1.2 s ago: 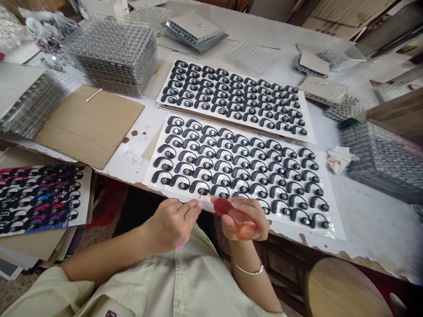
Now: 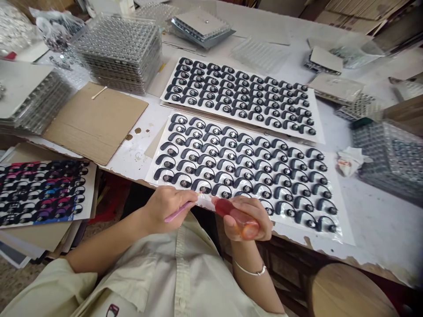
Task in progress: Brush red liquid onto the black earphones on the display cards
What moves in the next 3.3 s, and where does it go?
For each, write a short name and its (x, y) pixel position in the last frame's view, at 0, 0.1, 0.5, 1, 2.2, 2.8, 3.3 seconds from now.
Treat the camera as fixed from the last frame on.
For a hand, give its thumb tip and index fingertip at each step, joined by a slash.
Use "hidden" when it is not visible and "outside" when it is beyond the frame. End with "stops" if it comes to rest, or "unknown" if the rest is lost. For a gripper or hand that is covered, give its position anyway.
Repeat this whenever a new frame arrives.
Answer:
red liquid squeeze bottle: (235, 217) (235, 218) (236, 216) (235, 216) (224, 224) (231, 223) (323, 207)
thin pink brush: (182, 209) (181, 207) (180, 201) (180, 194) (177, 187) (177, 188) (196, 223)
left hand: (191, 202)/(198, 201) (192, 201)/(198, 200) (192, 199)/(196, 197) (191, 195)/(194, 194) (190, 191)/(193, 190) (191, 192)/(192, 191) (209, 215)/(218, 217)
right hand: (223, 214)/(236, 205) (224, 214)/(237, 204) (223, 213)/(234, 202) (224, 213)/(238, 203) (212, 228)/(223, 215) (220, 223)/(236, 215) (348, 213)/(324, 191)

